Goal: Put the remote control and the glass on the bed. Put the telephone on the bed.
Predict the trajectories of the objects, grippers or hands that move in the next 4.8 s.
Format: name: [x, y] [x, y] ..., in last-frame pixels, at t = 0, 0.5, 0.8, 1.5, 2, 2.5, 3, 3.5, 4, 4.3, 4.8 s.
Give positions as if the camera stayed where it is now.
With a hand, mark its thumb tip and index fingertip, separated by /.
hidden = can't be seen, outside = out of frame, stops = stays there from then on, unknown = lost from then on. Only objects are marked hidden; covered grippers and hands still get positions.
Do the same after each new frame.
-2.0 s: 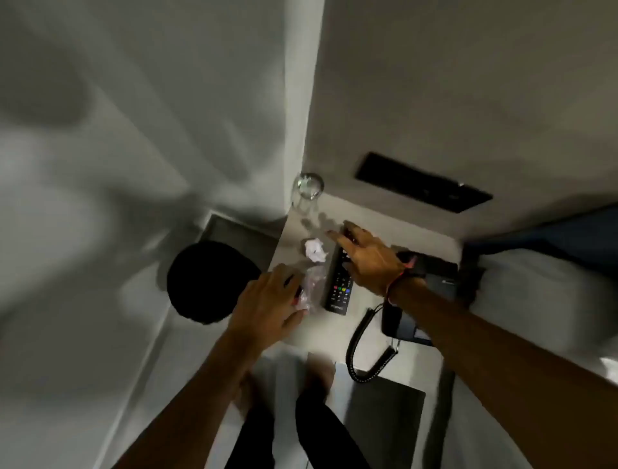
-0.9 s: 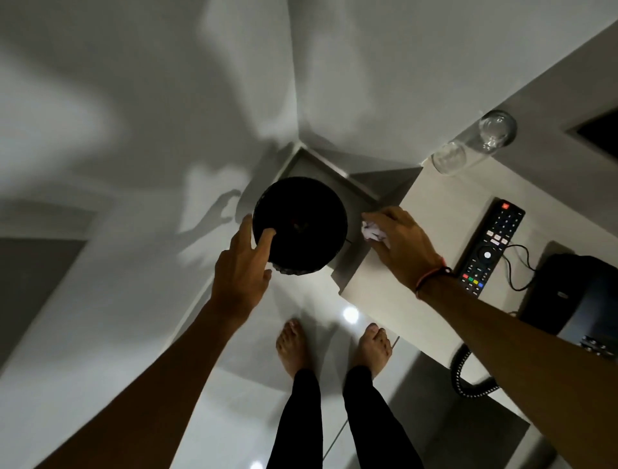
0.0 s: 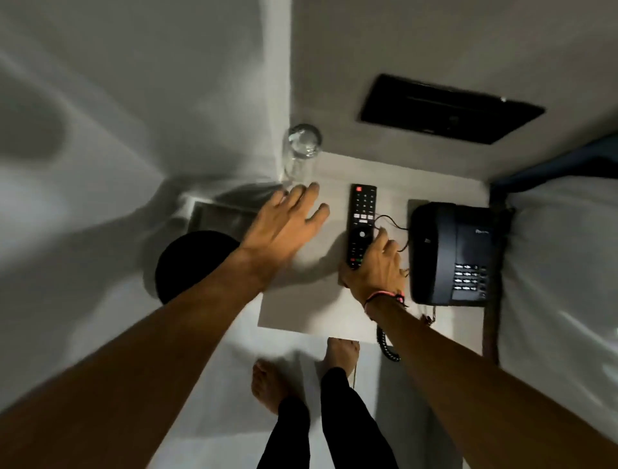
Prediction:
black remote control: [361, 233] [362, 232] [395, 240] outside outside outside outside stops
clear drinking glass: [301, 155] [295, 134] [338, 167] outside outside outside stops
black corded telephone: [454, 254] [454, 254] [454, 254] [454, 254] [454, 254] [454, 254] [454, 254] [454, 252] [456, 272] [517, 328] outside
left hand: [295, 219]/[315, 204] [287, 171]/[311, 153] [297, 186]/[331, 161] outside outside outside [609, 406]/[576, 341] [463, 252]/[433, 243] [487, 273]/[457, 256] [570, 334]/[566, 289] outside
right hand: [342, 266]/[380, 236] [352, 250]/[372, 241] [375, 267]/[408, 247] outside outside outside outside [507, 257]/[508, 263] [509, 285]/[490, 288] [584, 382]/[572, 361] outside

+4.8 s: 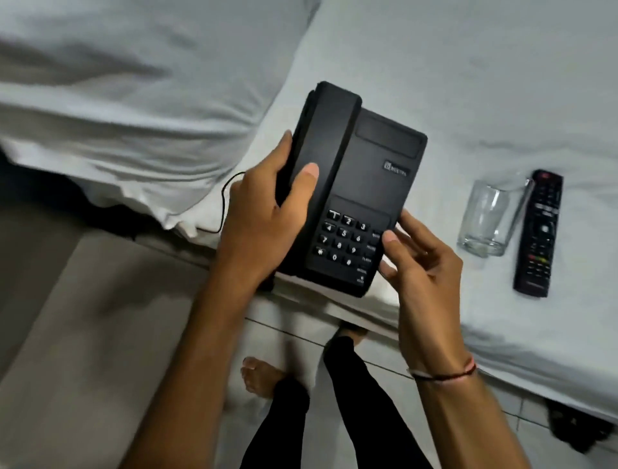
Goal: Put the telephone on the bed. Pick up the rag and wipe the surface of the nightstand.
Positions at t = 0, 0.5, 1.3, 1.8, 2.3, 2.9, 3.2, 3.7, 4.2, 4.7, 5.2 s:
black corded telephone: [346, 191] [364, 178] [368, 172] [368, 172] [368, 172] [368, 172] [368, 172] [368, 172] hidden hidden hidden
green rag: hidden hidden hidden hidden hidden hidden outside [153, 409] [185, 333] [132, 430] outside
left hand: [309, 163]/[291, 130] [356, 152]/[347, 124] [303, 218]/[237, 175] unknown
right hand: [385, 235]/[392, 206] [406, 205]/[410, 185] [362, 234]/[391, 153] outside outside outside outside [167, 383]/[172, 366] [193, 319]/[197, 286] [157, 437]/[140, 398] outside

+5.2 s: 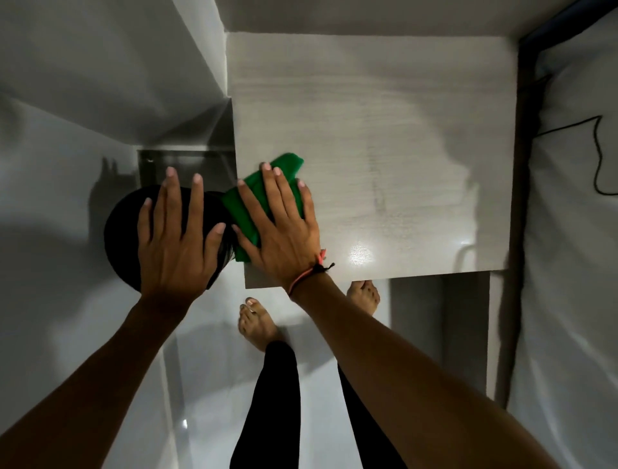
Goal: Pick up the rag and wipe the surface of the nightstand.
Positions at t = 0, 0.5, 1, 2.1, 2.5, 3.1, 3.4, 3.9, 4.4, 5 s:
green rag: [264, 203] [483, 196] [401, 130] [258, 67] [384, 65] [496, 100] [431, 108] [279, 131] [282, 148] [282, 156]
left hand: [213, 218]/[188, 179] [243, 209]/[224, 165] [234, 168]/[207, 120] [244, 156]/[220, 114] [322, 143]/[301, 100] [370, 144]/[353, 103] [328, 163]/[307, 123] [214, 184]/[186, 144] [220, 180]/[188, 134] [266, 178]/[257, 133]
right hand: [242, 223]/[252, 181] [472, 195]/[494, 164] [370, 138]/[391, 101] [247, 86]/[243, 43] [372, 82]/[383, 38] [479, 115]/[499, 83] [411, 129]/[424, 95] [259, 159]/[272, 117] [269, 187]/[275, 172] [303, 221]/[309, 173]

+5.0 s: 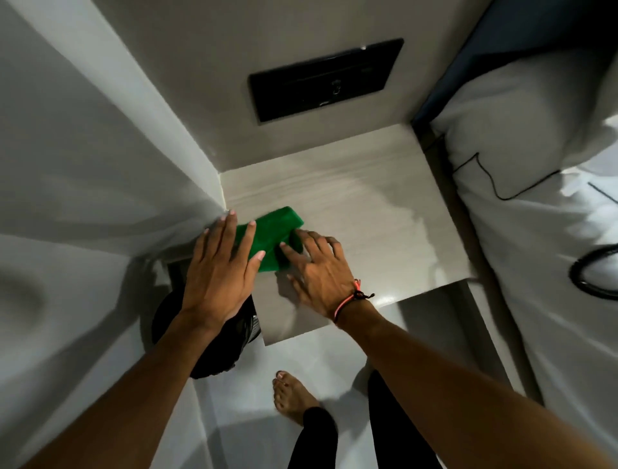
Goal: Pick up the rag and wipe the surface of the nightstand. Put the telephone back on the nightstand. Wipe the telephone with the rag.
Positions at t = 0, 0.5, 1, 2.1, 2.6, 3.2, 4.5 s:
black corded telephone: hidden outside outside [460, 218] [415, 176] stops
green rag: [267, 238] [276, 231] [276, 231] [276, 231] [276, 231] [277, 231] [269, 251]
left hand: [257, 254]/[246, 228] [540, 196]/[541, 127] outside [442, 218]/[436, 204] [406, 182]/[386, 173] [297, 218]/[291, 214] [257, 242]/[242, 229]
right hand: [292, 278]/[289, 244] [561, 225]/[616, 172] outside [502, 211]/[500, 196] [442, 173]/[444, 157] [383, 200]/[380, 188] [285, 253]/[295, 219]

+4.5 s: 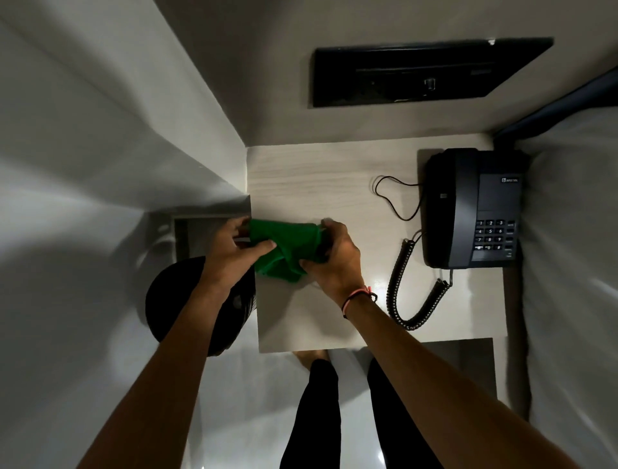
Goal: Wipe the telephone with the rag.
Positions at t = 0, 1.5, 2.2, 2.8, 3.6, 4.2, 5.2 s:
green rag: [285, 249] [457, 193] [465, 296] [424, 178] [426, 293] [286, 243] [235, 254]
left hand: [274, 244]/[259, 223] [462, 212]/[450, 168] [444, 227]/[433, 182] [425, 226]/[415, 189] [404, 211]/[389, 181] [289, 256]/[273, 234] outside
right hand: [302, 265]/[322, 225] [484, 239]/[494, 181] [517, 327]/[506, 286] [449, 218]/[452, 173] [488, 324]/[470, 286] [305, 240]/[323, 225] outside

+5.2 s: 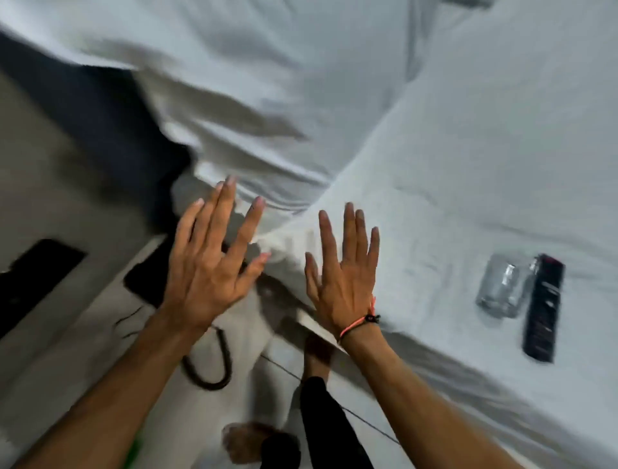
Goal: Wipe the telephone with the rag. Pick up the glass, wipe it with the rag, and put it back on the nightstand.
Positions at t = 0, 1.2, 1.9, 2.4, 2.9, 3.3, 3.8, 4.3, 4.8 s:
clear drinking glass: [505, 284] [416, 260] [148, 354] [107, 385] [75, 404] [69, 417] [65, 386] [77, 384] [72, 376]
green rag: [132, 452] [132, 452] [132, 452] [172, 429] [155, 318] [146, 335] [212, 364] [161, 314] [164, 345]
left hand: [262, 246]/[250, 196] [375, 250]/[370, 207] [99, 441]/[75, 409] [91, 463]/[78, 445] [67, 399]/[51, 358] [66, 423]/[56, 382] [90, 465]/[108, 421] [53, 413]/[63, 364] [22, 460]/[38, 407]
right hand: [313, 253]/[328, 212] [385, 277]/[431, 241] [178, 314]/[167, 323] [126, 352]/[135, 369] [115, 366]/[96, 365] [88, 391]/[96, 391] [101, 358]/[103, 352] [98, 333]/[91, 358] [81, 338]/[91, 355]

